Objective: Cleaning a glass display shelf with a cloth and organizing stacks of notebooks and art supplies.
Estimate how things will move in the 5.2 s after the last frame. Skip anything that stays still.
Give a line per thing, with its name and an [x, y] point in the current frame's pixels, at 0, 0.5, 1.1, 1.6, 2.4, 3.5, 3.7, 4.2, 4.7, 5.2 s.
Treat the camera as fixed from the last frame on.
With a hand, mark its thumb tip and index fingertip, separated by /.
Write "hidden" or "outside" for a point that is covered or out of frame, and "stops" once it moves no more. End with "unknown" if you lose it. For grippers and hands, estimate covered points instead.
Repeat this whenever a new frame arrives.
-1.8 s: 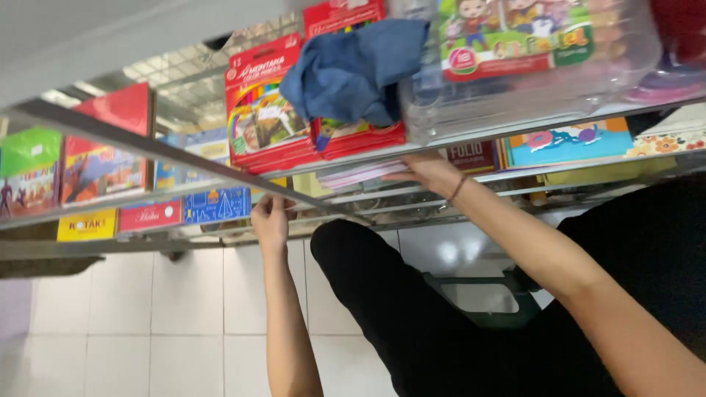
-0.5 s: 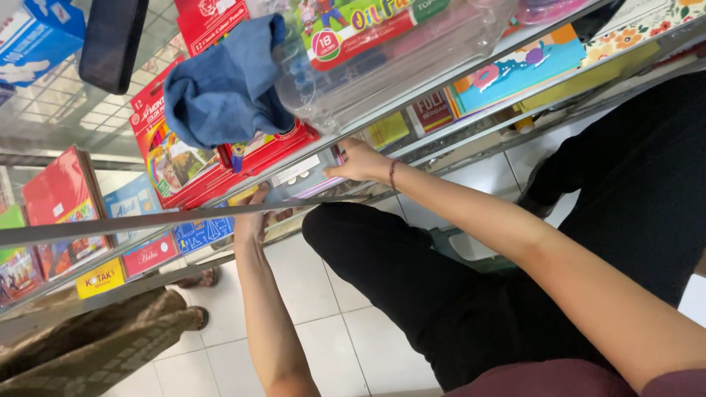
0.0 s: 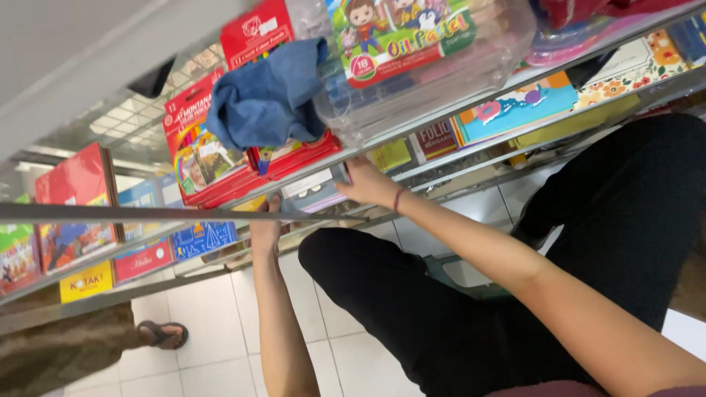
orange red-panda notebook stack: hidden hidden hidden outside outside outside outside [686, 316] outside outside
left hand: [275, 196]/[276, 198] [272, 190]/[277, 191] [301, 250]/[289, 239] [604, 168]/[612, 147] outside/[697, 3] outside outside [618, 307]/[594, 249] [645, 333]/[659, 264] [654, 342]/[666, 256]
right hand: [337, 186]/[342, 161] [331, 179]/[342, 151] [419, 220]/[422, 188] outside outside outside outside outside outside outside

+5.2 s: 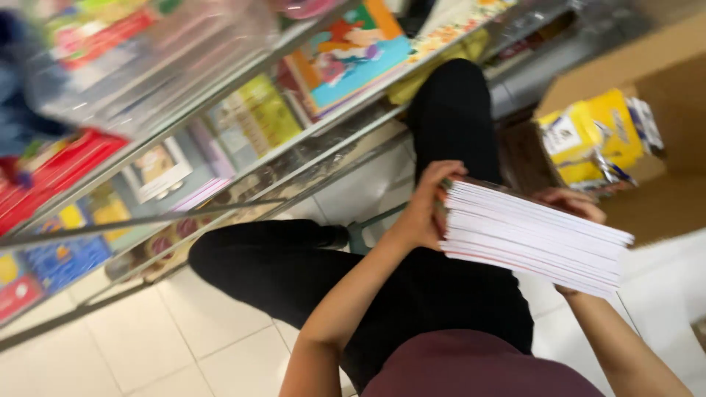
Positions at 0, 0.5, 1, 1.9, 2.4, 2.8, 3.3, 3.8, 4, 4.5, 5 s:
orange red-panda notebook stack: [535, 234] [487, 195] [272, 207] [263, 169] [249, 151] [238, 143] [235, 139] [230, 133] [242, 133] stops
blue and orange tiger notebook stack: [347, 53] [347, 53] [347, 53] [347, 53] [347, 53] [347, 53] [347, 53] [347, 53] [347, 53] [347, 53] [362, 75]
left hand: [462, 246]/[457, 167] [426, 238]/[391, 188] [255, 245]/[267, 236] [248, 206]/[262, 197] [273, 202]/[282, 198] [242, 173]/[260, 173] [227, 164]/[249, 171] [220, 160]/[243, 175] [241, 157]/[264, 173] [359, 113]/[305, 119] [344, 102]/[314, 113]
right hand: [549, 224]/[566, 205] [468, 239]/[465, 204] [315, 215]/[321, 198] [340, 204]/[336, 211] [317, 164]/[316, 163] [297, 140]/[301, 139] [293, 133]/[299, 140] [287, 129]/[290, 134] [307, 140]/[306, 133] [394, 88]/[414, 62] [395, 86]/[412, 75]

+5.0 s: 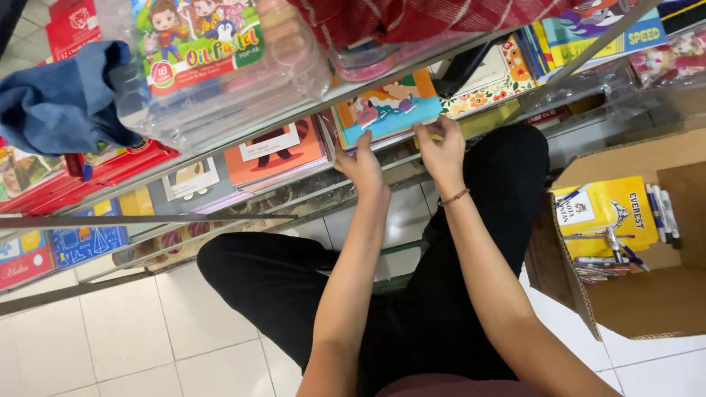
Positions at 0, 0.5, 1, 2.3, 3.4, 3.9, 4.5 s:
blue and orange tiger notebook stack: [388, 108] [386, 102] [385, 96] [362, 127] [239, 188] [244, 192] [230, 192]
left hand: [368, 131]/[337, 137] [374, 138]/[337, 131] [354, 138]/[348, 132] [342, 140]/[336, 135] [217, 217]/[218, 199] [212, 205]/[224, 205] [62, 201]/[7, 190]
right hand: [419, 122]/[436, 114] [419, 127]/[434, 113] [414, 129]/[426, 114] [453, 108]/[399, 105] [255, 142]/[253, 124] [252, 135]/[262, 126] [379, 179]/[379, 159]

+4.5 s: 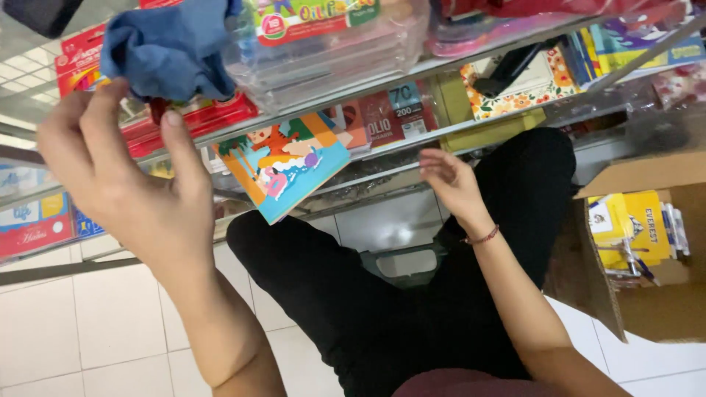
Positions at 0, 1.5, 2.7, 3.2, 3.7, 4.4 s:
floral-cover notebook: [518, 83] [426, 101] [527, 172] outside [663, 48] [658, 55]
black stapler: [507, 68] [490, 71] hidden [485, 92] [487, 91] [612, 52]
left hand: [180, 142]/[146, 121] [394, 133]/[393, 124] [421, 214]/[431, 201] [475, 132]/[465, 124] [501, 107]/[463, 95] [591, 74]/[584, 60]
right hand: [424, 172]/[425, 152] [487, 78]/[486, 72] [553, 233]/[568, 187] outside [673, 55]/[702, 28] [625, 74]/[666, 62]

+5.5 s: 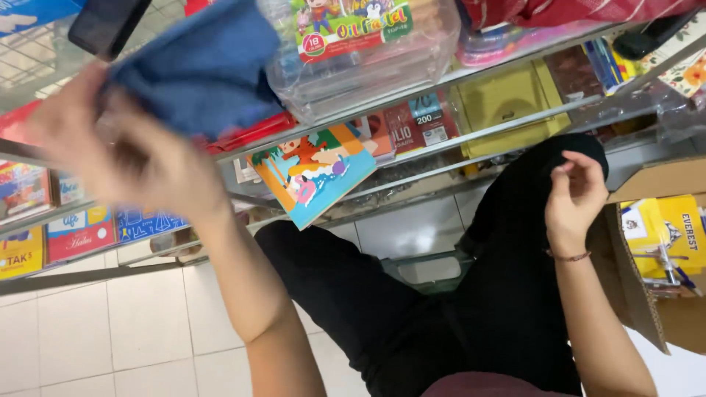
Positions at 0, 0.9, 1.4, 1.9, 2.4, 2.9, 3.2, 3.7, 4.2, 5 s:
blue cloth: [199, 75] [511, 223] [484, 102] [513, 83] [524, 101] [475, 112] [447, 118] [454, 125] [461, 133] [493, 125]
left hand: [124, 99]/[111, 85] [474, 241]/[473, 203] [439, 137]/[463, 113] [475, 102]/[458, 111] [495, 115]/[486, 97] [460, 81]/[454, 80] [434, 149]/[435, 125] [448, 93]/[434, 79] [448, 174]/[450, 145] [473, 166]/[485, 139]
right hand: [558, 169]/[565, 158] [516, 214]/[508, 209] [548, 120]/[523, 100] [508, 98]/[509, 82] [539, 113]/[537, 87] [509, 87]/[511, 91] [463, 145]/[454, 125] [453, 102]/[451, 92] [480, 162]/[477, 145] [498, 156]/[503, 128]

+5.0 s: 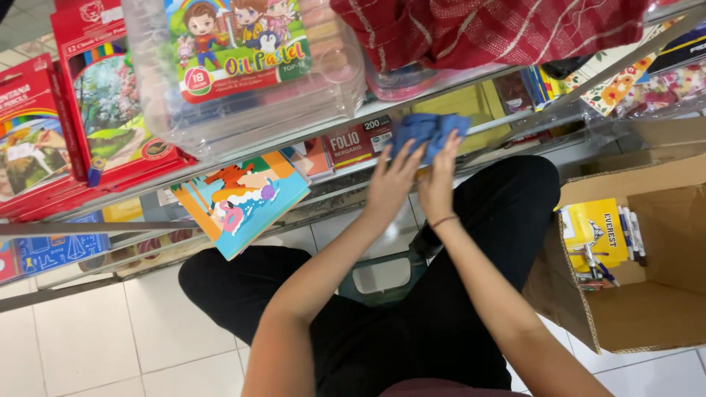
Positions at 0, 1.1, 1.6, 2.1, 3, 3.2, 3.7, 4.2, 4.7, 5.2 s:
blue cloth: [428, 135] [83, 78] [64, 86] stops
red checked cloth: [480, 29] [480, 29] outside [467, 82] [478, 193] [454, 187] [401, 131] [447, 116] stops
left hand: [410, 176]/[419, 149] [99, 141]/outside [214, 189]/[121, 139] [378, 255]/[385, 214] [370, 211]/[376, 194] [358, 190]/[362, 188] [323, 147]/[323, 156] [423, 115]/[412, 80] [419, 136]/[415, 99] [428, 116]/[414, 94]
right hand: [434, 165]/[436, 138] [518, 34]/outside outside unknown

